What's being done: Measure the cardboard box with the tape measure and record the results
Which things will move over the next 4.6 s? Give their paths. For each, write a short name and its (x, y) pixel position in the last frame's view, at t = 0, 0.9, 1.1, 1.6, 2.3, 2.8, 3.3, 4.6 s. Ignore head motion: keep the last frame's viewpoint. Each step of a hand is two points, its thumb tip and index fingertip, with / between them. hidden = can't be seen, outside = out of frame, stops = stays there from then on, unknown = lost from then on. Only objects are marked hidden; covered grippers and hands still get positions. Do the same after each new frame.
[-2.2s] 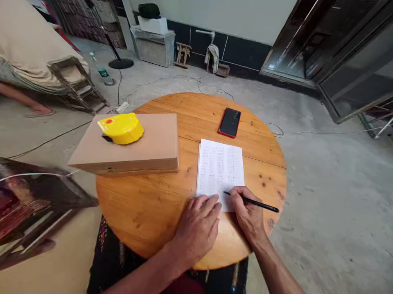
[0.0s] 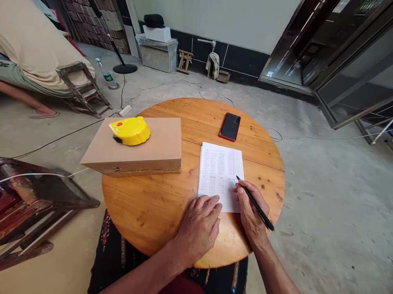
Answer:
black pen: (255, 203) (270, 232) (269, 233) (230, 187) (220, 182) (230, 169) stops
left hand: (216, 218)/(224, 207) (215, 224)/(220, 219) (213, 230)/(221, 221) (212, 230)/(218, 219) (210, 229)/(219, 218) (201, 231)/(210, 218) (201, 228)/(209, 211) (74, 168)/(84, 157)
right hand: (240, 189)/(239, 183) (254, 208)/(252, 197) (252, 211)/(250, 198) (234, 181)/(222, 169) (223, 193)/(224, 185) (233, 180)/(233, 175) (220, 195)/(216, 186) (192, 162)/(197, 152)

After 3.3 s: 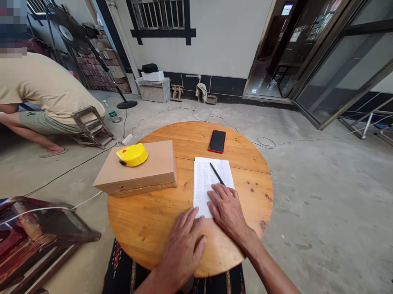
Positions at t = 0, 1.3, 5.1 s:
brown cardboard box: (138, 168) (136, 169) (130, 196)
yellow tape measure: (133, 155) (133, 155) outside
left hand: (198, 235)/(204, 218) (88, 189)/(95, 180) outside
right hand: (212, 201)/(208, 193) (182, 173)/(187, 165) unknown

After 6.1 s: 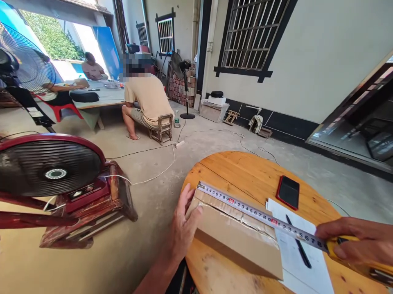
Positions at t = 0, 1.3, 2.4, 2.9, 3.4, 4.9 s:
brown cardboard box: (236, 234) (234, 226) (235, 217) (233, 219) (233, 218) (238, 199)
yellow tape measure: (347, 250) (361, 264) hidden hidden hidden hidden
left hand: (198, 204)/(189, 185) (202, 204)/(198, 189) (203, 204)/(200, 190) (202, 205)/(200, 190) (204, 205)/(200, 190) (213, 179)/(207, 167)
right hand: (335, 228)/(318, 232) (338, 264)/(312, 251) unknown

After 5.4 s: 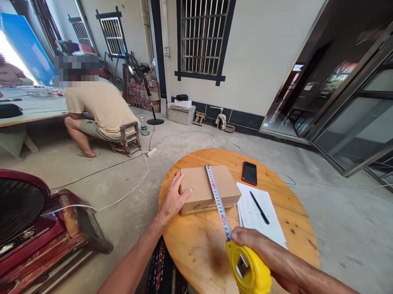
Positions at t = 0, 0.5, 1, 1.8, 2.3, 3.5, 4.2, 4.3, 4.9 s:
yellow tape measure: (249, 269) (242, 260) (235, 244) (227, 225) (229, 232) (229, 232) (254, 293) (252, 284) (207, 181)
left hand: (189, 188)/(184, 174) (189, 189)/(184, 174) (189, 188)/(185, 174) (187, 188)/(186, 175) (187, 188)/(185, 175) (188, 188)/(185, 175) (194, 210)/(189, 200) (200, 224)/(195, 215) (180, 220)/(174, 207)
right hand: (233, 235)/(233, 244) (229, 228)/(227, 236) unknown

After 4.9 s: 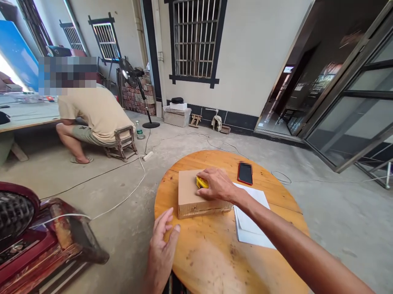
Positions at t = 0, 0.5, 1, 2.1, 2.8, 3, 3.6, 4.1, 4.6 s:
black pen: (256, 206) (256, 206) (253, 202) (329, 246) (296, 240) (294, 240) stops
brown cardboard box: (201, 197) (198, 192) (192, 189) stops
left hand: (176, 223)/(171, 211) (185, 207)/(176, 193) (214, 263)/(215, 245) (272, 263)/(270, 243) (269, 260)/(268, 243) (273, 263)/(273, 245) stops
right hand: (198, 191)/(199, 176) (225, 204)/(229, 190) (258, 208)/(257, 207) (311, 233)/(309, 235) (278, 231)/(275, 234) (277, 231)/(274, 234) stops

